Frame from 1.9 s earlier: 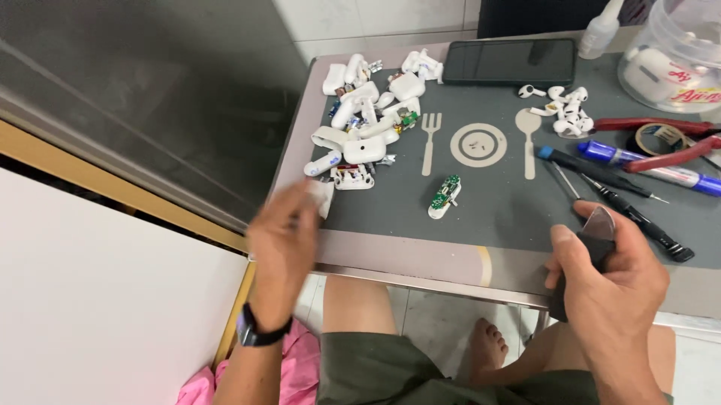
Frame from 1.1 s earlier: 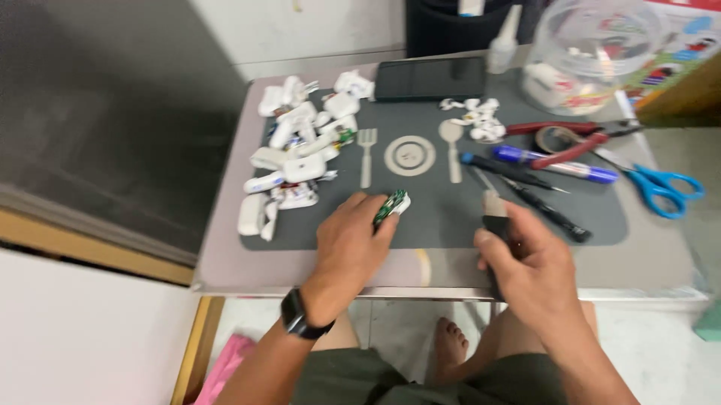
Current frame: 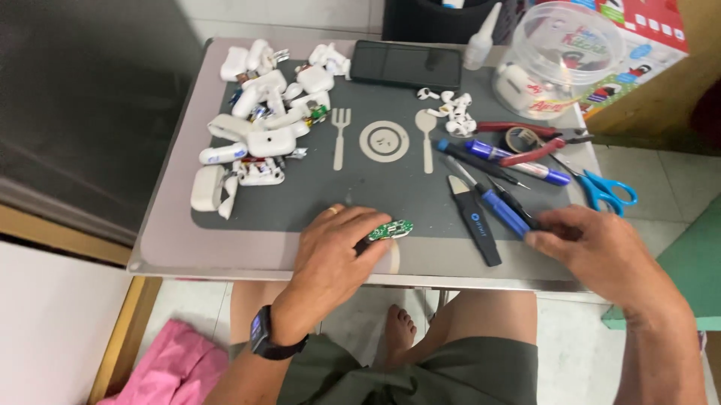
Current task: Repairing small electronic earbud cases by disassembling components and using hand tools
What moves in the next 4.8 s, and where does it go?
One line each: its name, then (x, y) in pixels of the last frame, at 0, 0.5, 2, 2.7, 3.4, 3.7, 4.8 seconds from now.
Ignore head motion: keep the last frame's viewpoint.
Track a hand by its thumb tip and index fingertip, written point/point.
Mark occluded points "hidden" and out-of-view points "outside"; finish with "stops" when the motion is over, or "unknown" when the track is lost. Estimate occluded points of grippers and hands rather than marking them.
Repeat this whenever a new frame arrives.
black precision screwdriver: (518, 208) (541, 226) (454, 223) (440, 224) (371, 198) (357, 199) (346, 198)
right hand: (532, 238)/(534, 226) (565, 233)/(566, 210) (489, 215)/(488, 195) (465, 209)/(475, 202) (402, 169)/(407, 170) (401, 175)/(404, 172) (416, 194)/(384, 148)

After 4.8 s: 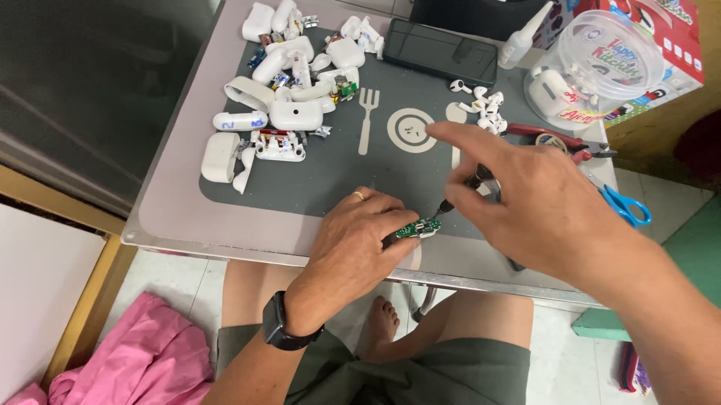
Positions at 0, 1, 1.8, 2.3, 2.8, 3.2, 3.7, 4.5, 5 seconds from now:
black precision screwdriver: (464, 190) (465, 195) (469, 195) (472, 193) (476, 194) (477, 194) (487, 196) (489, 202) (629, 217)
white plastic inner frame of an earbud case: (427, 234) (425, 235) (429, 234) (428, 234) (430, 232) (437, 230) (446, 231) (462, 234) (449, 230)
left hand: (413, 237)/(415, 219) (412, 238)/(413, 222) (414, 237)/(415, 221) (411, 236)/(415, 219) (416, 236)/(415, 216) (430, 230)/(420, 211) (440, 227)/(438, 211) (436, 219)/(417, 242) (434, 214)/(417, 228)
right hand: (464, 191)/(434, 136) (472, 184)/(436, 147) (466, 190)/(435, 152) (474, 199)/(436, 139) (488, 191)/(442, 141) (452, 205)/(444, 139) (489, 198)/(452, 139) (503, 181)/(468, 146) (655, 204)/(656, 190)

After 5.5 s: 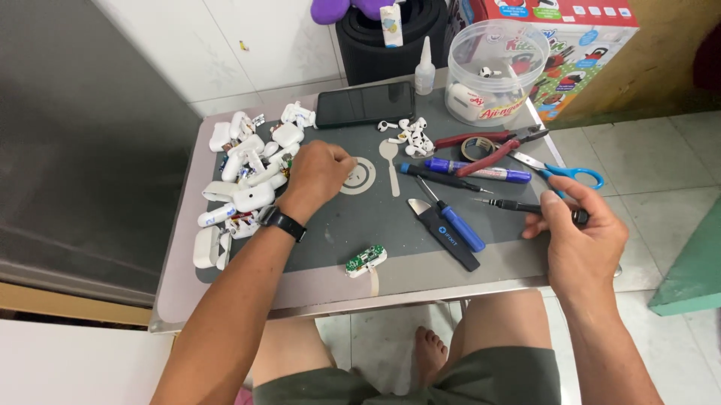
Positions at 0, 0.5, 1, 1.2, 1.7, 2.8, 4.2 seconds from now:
black precision screwdriver: (530, 208) (538, 207) (399, 270) (386, 275) (384, 273) (365, 256) (319, 254)
small green circuit board: (365, 259) (365, 259) (359, 272) (358, 272) (356, 274) (350, 276) (343, 275)
white plastic inner frame of an earbud case: (368, 267) (368, 267) (353, 265) (351, 265) (347, 267) (345, 265) hidden
left hand: (350, 160)/(345, 179) (363, 266)/(351, 234) (354, 282)/(351, 267) (355, 283)/(350, 265) (352, 282)/(348, 267) (353, 281)/(348, 272) (340, 280)/(335, 282)
right hand: (548, 194)/(545, 183) (558, 194)/(561, 177) (406, 254)/(398, 235) (392, 257)/(385, 241) (386, 258)/(380, 239) (361, 232)/(361, 222) (301, 248)/(295, 237)

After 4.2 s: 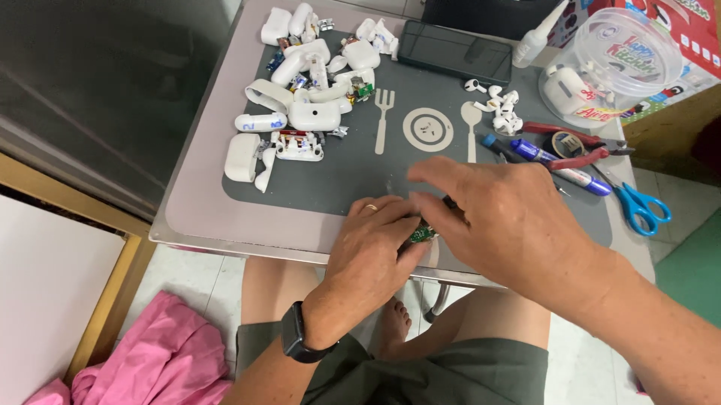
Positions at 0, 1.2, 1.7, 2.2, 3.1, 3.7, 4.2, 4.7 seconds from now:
black precision screwdriver: (447, 205) (446, 208) (450, 206) (462, 204) (448, 205) (451, 203) (458, 202) (463, 200)
right hand: (427, 192)/(417, 176) (444, 212)/(392, 171) (447, 214)/(401, 163) (441, 199)/(417, 156) (438, 211)/(409, 163) (457, 203)/(410, 154) (456, 192)/(419, 159) (442, 197)/(427, 160)

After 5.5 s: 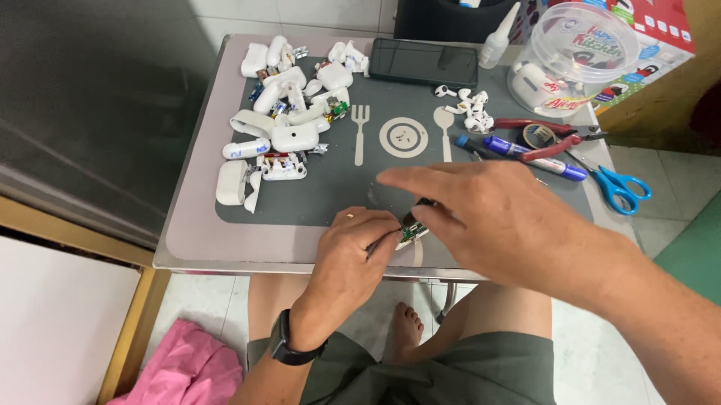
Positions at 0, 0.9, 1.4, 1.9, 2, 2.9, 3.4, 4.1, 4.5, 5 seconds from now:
black precision screwdriver: (420, 208) (588, 200) (595, 193) (580, 195) (579, 196) (582, 199) (583, 200) (567, 201) (567, 201) (580, 196)
small green circuit board: (411, 232) (395, 234) (395, 234) (383, 216) (380, 215) (277, 203) stops
white plastic inner frame of an earbud case: (411, 240) (400, 240) (400, 240) (412, 222) (412, 221) (413, 226) (409, 227) (379, 217) (363, 212) (298, 200)
left hand: (393, 230)/(396, 238) (378, 129)/(375, 142) (433, 230)/(412, 200) (401, 224)/(398, 217) (396, 225)/(392, 213) (398, 236)/(392, 233) (387, 234)/(405, 221) (338, 228)/(374, 190) (338, 213)/(349, 199) (269, 201)/(286, 209)
right hand: (425, 207)/(384, 177) (615, 194)/(613, 183) (609, 193)/(619, 180) (597, 206)/(596, 191) (597, 208)/(594, 195) (601, 203)/(601, 196) (600, 199)/(597, 195) (587, 201)/(585, 196) (582, 202)/(580, 191) (595, 204)/(586, 200)

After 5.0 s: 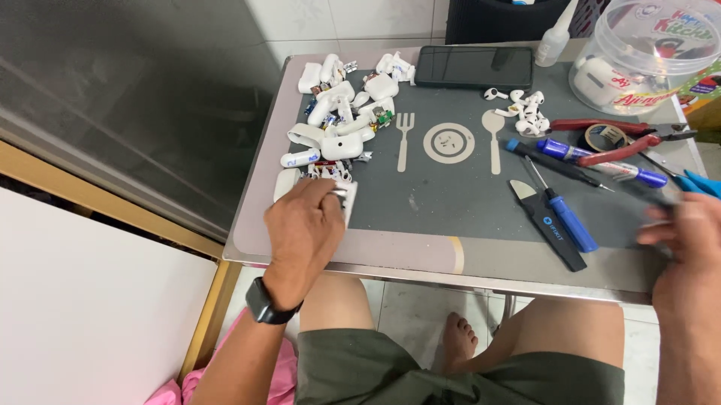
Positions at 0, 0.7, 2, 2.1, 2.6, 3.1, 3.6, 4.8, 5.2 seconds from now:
black precision screwdriver: (659, 200) (436, 358) (455, 292) (495, 283) (691, 216) (720, 183) (697, 196) (705, 189) outside
white plastic inner frame of an earbud case: (346, 199) (459, 306) (367, 184) (367, 184) hidden hidden hidden hidden hidden
white earbud charging case: (595, 81) (595, 81) (595, 81) (595, 81) (595, 81) (595, 81) (595, 81) (698, 60) outside
left hand: (321, 199)/(335, 207) (402, 270)/(422, 257) (331, 185)/(334, 193) (345, 184)/(349, 182) (385, 199)/(389, 190) (375, 193)/(374, 176) (638, 43)/(647, 45) outside/(695, 88) outside
right hand: (679, 210)/(668, 205) (445, 320)/(447, 327) (464, 287)/(451, 269) (501, 277)/(487, 261) outside/(711, 209) outside (683, 212)/(696, 191) (706, 213)/(701, 193) outside

